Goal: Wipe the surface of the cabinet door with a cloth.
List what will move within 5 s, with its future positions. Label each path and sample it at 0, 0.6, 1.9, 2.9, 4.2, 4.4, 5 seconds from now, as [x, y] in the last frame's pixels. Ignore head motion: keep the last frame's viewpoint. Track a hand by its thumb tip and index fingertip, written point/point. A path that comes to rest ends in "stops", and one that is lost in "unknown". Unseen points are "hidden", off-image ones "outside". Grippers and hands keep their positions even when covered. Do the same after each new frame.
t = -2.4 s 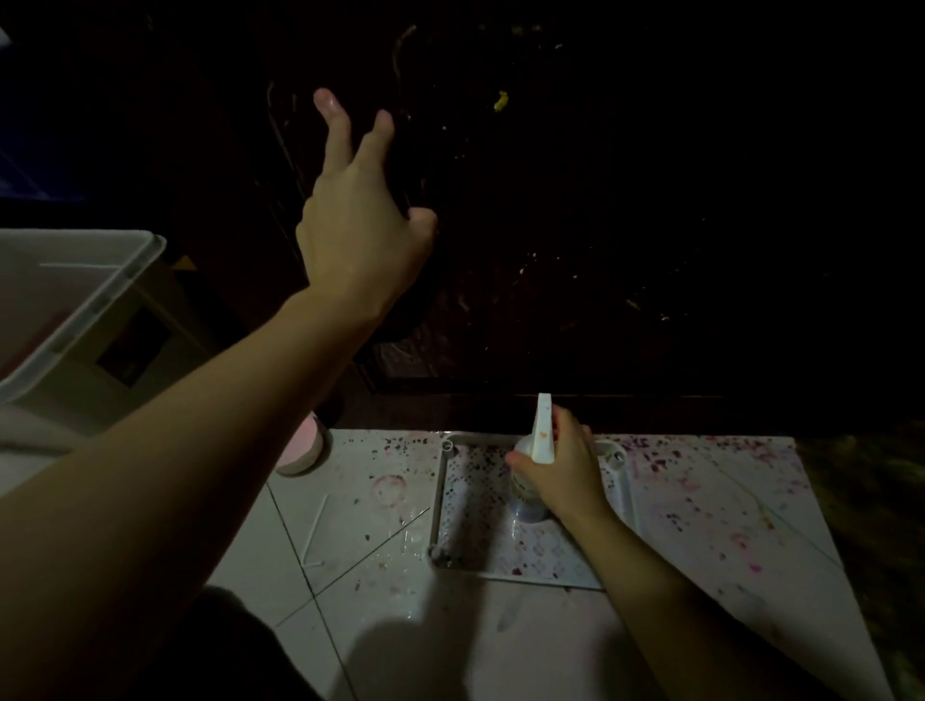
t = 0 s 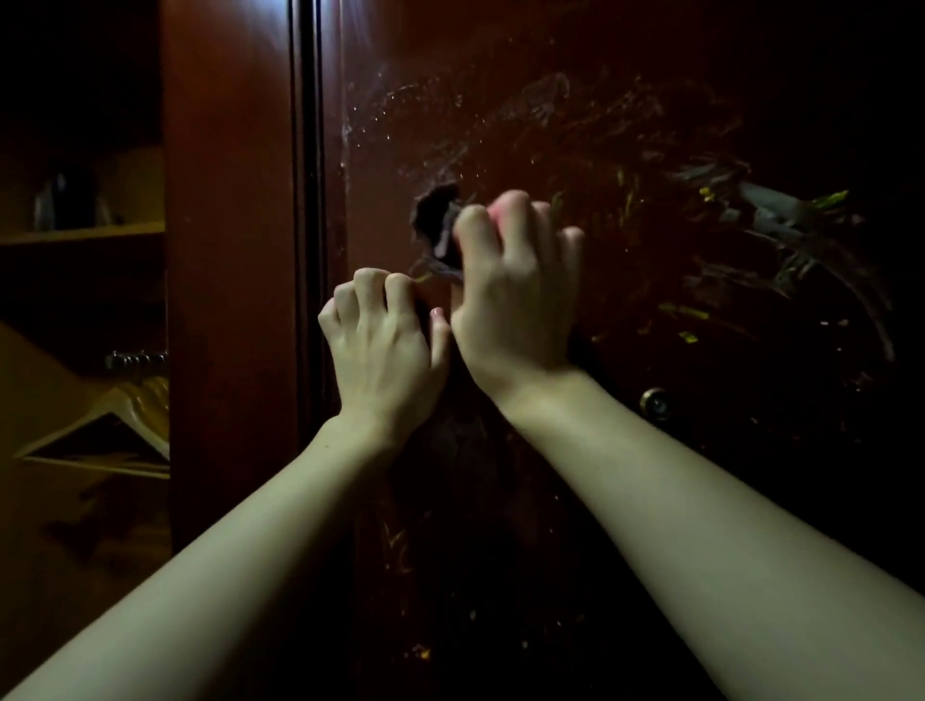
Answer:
dark gray cloth: [442, 227] [421, 207] [348, 160] [440, 145] [631, 139] [794, 145] [874, 179]
left hand: [432, 308]/[402, 296] [408, 286]/[376, 239] [395, 277]/[341, 208] [429, 246]/[390, 176] [562, 181]/[514, 123] [569, 172]/[514, 120] [587, 184]/[529, 134]
right hand: [474, 249]/[468, 238] [434, 244]/[433, 196] [360, 170]/[325, 140] [444, 210]/[425, 138] [615, 208]/[614, 100] [766, 187]/[822, 95] [822, 210]/[885, 148]

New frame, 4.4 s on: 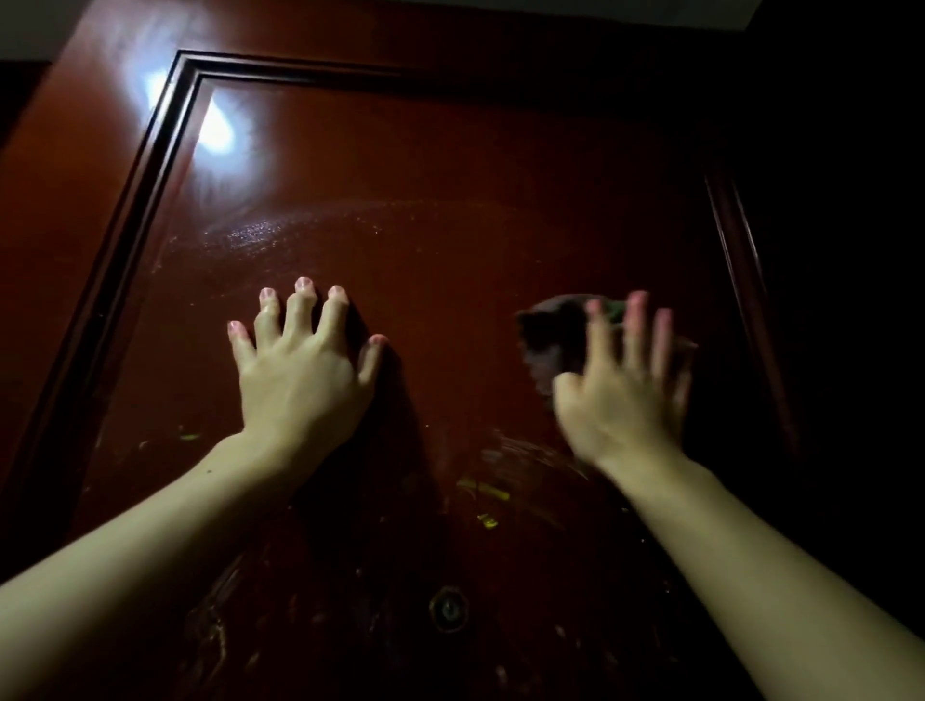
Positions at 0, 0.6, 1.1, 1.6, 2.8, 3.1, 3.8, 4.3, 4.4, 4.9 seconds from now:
dark gray cloth: [585, 332] [658, 368] [536, 367] [357, 361] [237, 384] [402, 363] [500, 399] [697, 439] [609, 441] [666, 463]
left hand: [378, 337]/[332, 285] [397, 349]/[347, 298] [391, 362]/[354, 302] [214, 369]/[224, 329] [134, 387]/[166, 352] [216, 385]/[211, 341] [384, 380]/[333, 325] [486, 405]/[430, 352] stops
right hand: [566, 367]/[602, 295] [620, 392]/[663, 342] [490, 401]/[524, 327] [311, 423]/[334, 328] [144, 455]/[186, 389] [341, 403]/[396, 341] [456, 454]/[489, 384] [644, 476]/[677, 421] [557, 493]/[585, 416] [606, 511]/[644, 443]

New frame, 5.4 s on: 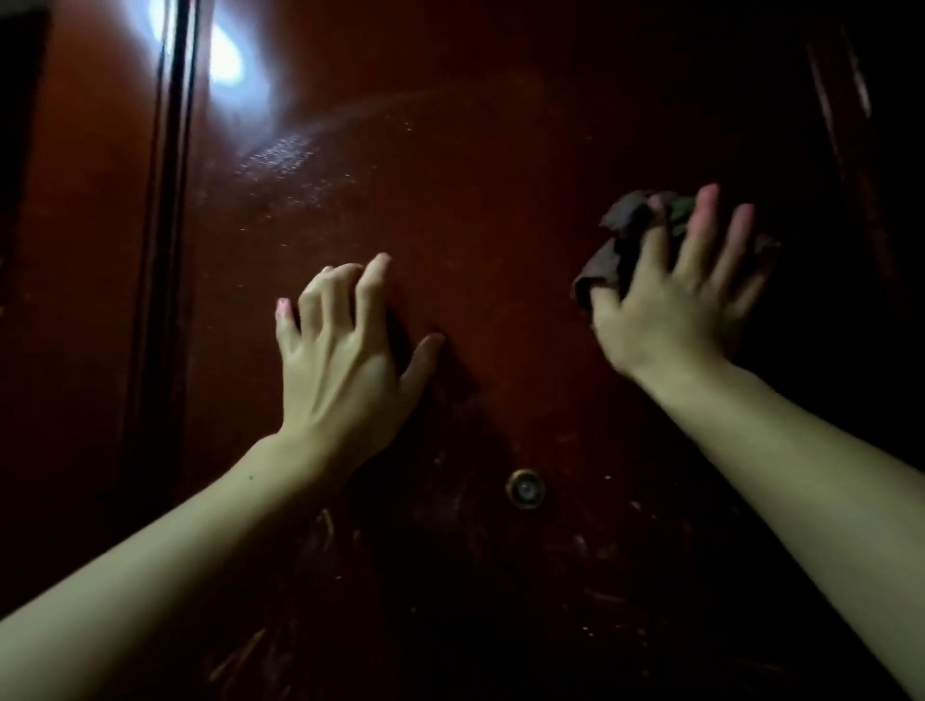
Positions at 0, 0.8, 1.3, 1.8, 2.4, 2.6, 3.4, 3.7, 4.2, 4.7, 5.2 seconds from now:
dark gray cloth: [656, 237] [280, 371] [278, 422] [358, 413] [545, 374] [700, 373] [658, 399] [823, 359] [849, 403] [597, 403] [492, 433]
left hand: [432, 334]/[377, 263] [179, 398]/[211, 334] [212, 429]/[211, 356] [281, 413]/[259, 352] [414, 394]/[347, 329] [459, 392]/[375, 323] [547, 395]/[443, 318] [630, 406]/[530, 309] [654, 409]/[550, 309] [452, 378]/[442, 313] [377, 463]/[350, 350]
right hand: [588, 283]/[657, 204] [214, 459]/[230, 378] [199, 501]/[216, 424] [298, 497]/[317, 408] [504, 427]/[530, 340] [645, 415]/[696, 334] [620, 481]/[631, 378] [747, 416]/[808, 326] [767, 461]/[828, 366] [568, 471]/[572, 378] [477, 484]/[471, 404]

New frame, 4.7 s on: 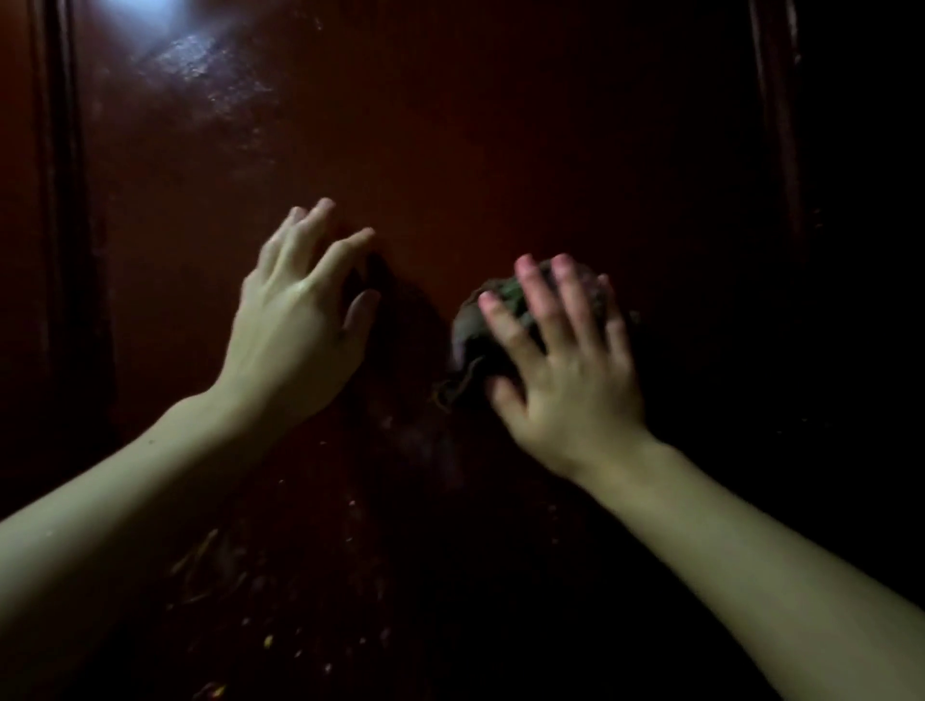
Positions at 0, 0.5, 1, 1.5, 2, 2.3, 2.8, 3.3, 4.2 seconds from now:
dark gray cloth: [520, 315] [422, 347] [407, 350] [297, 397] [259, 428] [292, 445] [406, 446] [579, 431] [709, 391]
left hand: [375, 293]/[364, 229] [310, 378]/[276, 271] [299, 386]/[270, 279] [199, 412]/[212, 325] [150, 438]/[207, 361] [160, 442]/[195, 360] [247, 427]/[212, 373] [384, 411]/[346, 371] [546, 399]/[496, 309]
right hand: [494, 379]/[498, 292] [409, 394]/[401, 321] [377, 399]/[386, 322] [258, 455]/[273, 368] [186, 500]/[194, 416] [238, 519]/[244, 430] [360, 504]/[384, 416] [523, 475]/[590, 389] [650, 449]/[693, 354]

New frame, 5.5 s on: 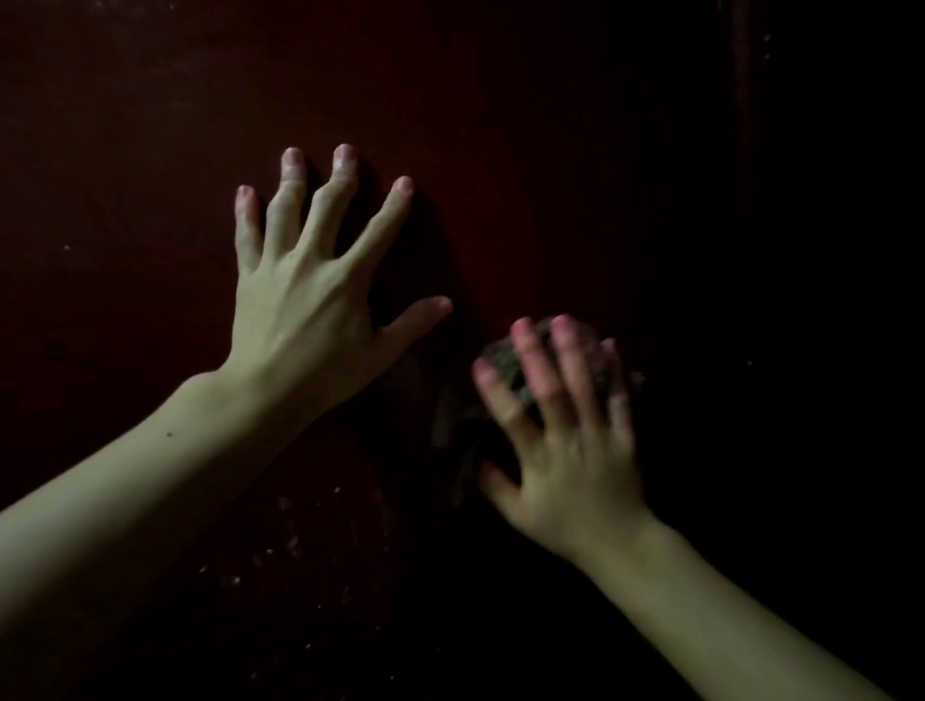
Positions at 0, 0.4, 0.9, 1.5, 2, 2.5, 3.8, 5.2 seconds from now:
dark gray cloth: [535, 370] [383, 397] [194, 463] [148, 529] [171, 540] [290, 464] [572, 420] [641, 392]
left hand: [441, 297]/[394, 175] [179, 369]/[138, 274] [15, 432]/[5, 357] outside/[3, 366] [58, 441]/[14, 366] [166, 417]/[154, 348] [421, 398]/[385, 297] [405, 433]/[389, 356]
right hand: [481, 454]/[488, 347] [345, 473]/[348, 366] [169, 548]/[143, 445] [89, 604]/[66, 538] [114, 624]/[91, 545] [198, 537]/[202, 463] [520, 472]/[547, 383] [587, 432]/[637, 356]

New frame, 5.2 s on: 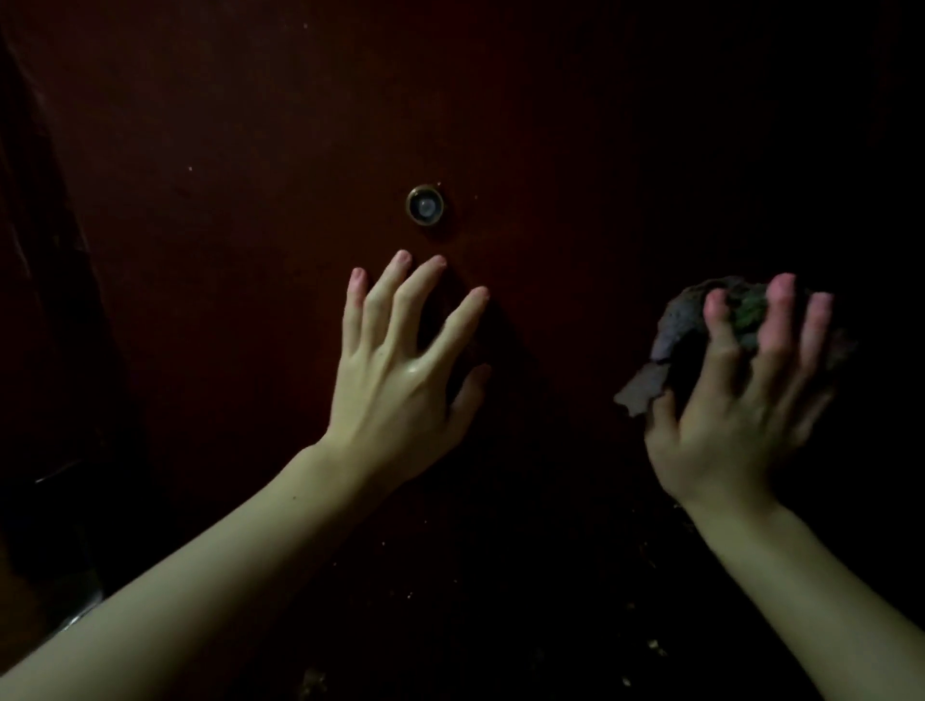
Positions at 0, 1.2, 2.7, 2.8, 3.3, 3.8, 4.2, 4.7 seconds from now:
dark gray cloth: [726, 327] [480, 429] [518, 498] [644, 487] [732, 491] [671, 553] [514, 616] [517, 645]
left hand: [479, 356]/[468, 281] [240, 478]/[263, 414] [416, 542]/[374, 465] [431, 540]/[382, 467] [442, 551]/[393, 474] [449, 622]/[413, 544] [436, 661]/[425, 588] [456, 693]/[438, 617]
right hand: [662, 367]/[724, 289] [435, 477]/[459, 394] [481, 551]/[494, 473] [579, 521]/[636, 437] [663, 518]/[726, 443] [608, 563]/[660, 514] [488, 647]/[497, 587] [476, 696]/[478, 625]

